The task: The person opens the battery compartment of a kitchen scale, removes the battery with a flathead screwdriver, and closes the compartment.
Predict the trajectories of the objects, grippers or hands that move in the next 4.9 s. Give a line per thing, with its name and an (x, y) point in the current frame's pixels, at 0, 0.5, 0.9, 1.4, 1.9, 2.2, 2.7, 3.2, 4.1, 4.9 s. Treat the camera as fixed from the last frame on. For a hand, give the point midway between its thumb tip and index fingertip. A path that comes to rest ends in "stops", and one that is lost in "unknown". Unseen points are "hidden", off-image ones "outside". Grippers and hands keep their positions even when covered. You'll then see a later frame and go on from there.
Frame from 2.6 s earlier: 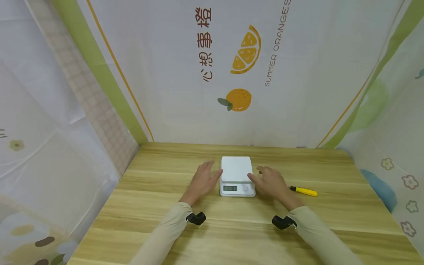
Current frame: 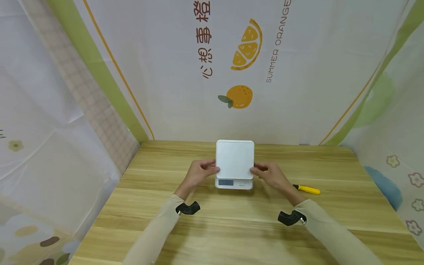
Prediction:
white kitchen scale: (235, 165) (238, 162) (238, 167) (238, 176) (238, 178) (238, 180) (238, 182) (237, 184) stops
left hand: (216, 166) (219, 166) (218, 171) (217, 177) (218, 179) (218, 179) (217, 182) (218, 183) (217, 159) (222, 164)
right hand: (248, 167) (251, 169) (253, 176) (252, 179) (251, 178) (250, 177) (250, 180) (251, 181) (260, 193) (252, 204)

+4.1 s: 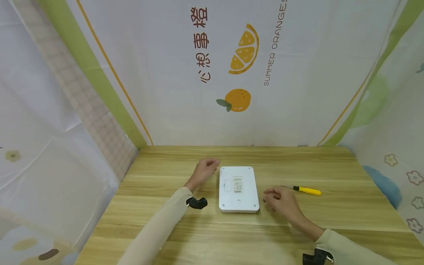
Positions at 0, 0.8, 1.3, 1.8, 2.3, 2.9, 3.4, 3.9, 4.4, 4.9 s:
white battery cover: (227, 185) (227, 186) (228, 186) (233, 187) (238, 187) (239, 189) (238, 188) stops
left hand: (216, 163) (222, 168) (217, 170) (212, 179) (215, 188) stops
right hand: (261, 195) (253, 207) (258, 198) (261, 177) (257, 168) (256, 167) (242, 172) (237, 188) (239, 194) (236, 192)

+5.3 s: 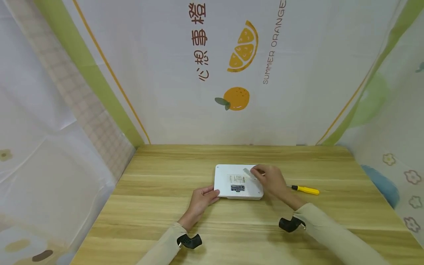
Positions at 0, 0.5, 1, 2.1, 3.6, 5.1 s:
white battery cover: (248, 172) (286, 162) (291, 169) stops
yellow-handled screwdriver: (303, 189) (303, 189) (303, 189) (305, 189) (265, 179) (254, 180)
right hand: (248, 172) (287, 160) (292, 167) (300, 190) (273, 168) (253, 177)

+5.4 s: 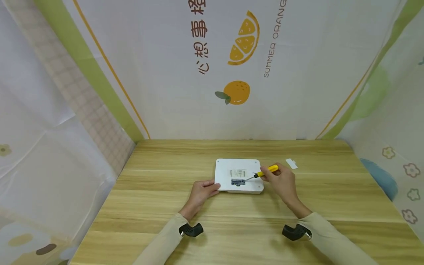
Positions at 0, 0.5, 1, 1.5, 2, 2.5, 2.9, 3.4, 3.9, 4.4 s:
yellow-handled screwdriver: (264, 172) (267, 178) (268, 180) (269, 180) (269, 175) (264, 176) (259, 174) (259, 175) (267, 178) (268, 181)
right hand: (261, 170) (267, 174) (267, 176) (269, 176) (267, 170) (261, 174) (254, 175) (253, 175) (263, 175) (266, 178)

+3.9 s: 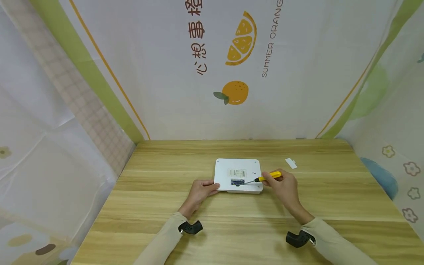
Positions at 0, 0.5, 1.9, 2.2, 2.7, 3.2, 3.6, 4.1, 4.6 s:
yellow-handled screwdriver: (266, 177) (267, 181) (268, 182) (278, 177) (302, 174) (302, 175) (302, 177) stops
right hand: (262, 175) (266, 178) (267, 178) (277, 173) (301, 170) (301, 172) (300, 178) (299, 180) (298, 170)

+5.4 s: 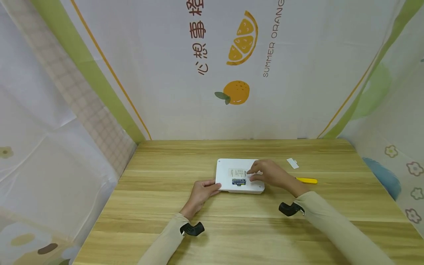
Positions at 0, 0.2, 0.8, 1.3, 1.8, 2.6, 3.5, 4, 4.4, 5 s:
small dark battery: (239, 180) (239, 180) (238, 180) (239, 180) (241, 180) (247, 174) (271, 171) (271, 172) (270, 173) hidden
right hand: (245, 178) (242, 180) (240, 182) (241, 180) (245, 180) (250, 176) (272, 173) (273, 174) (273, 174) (241, 178)

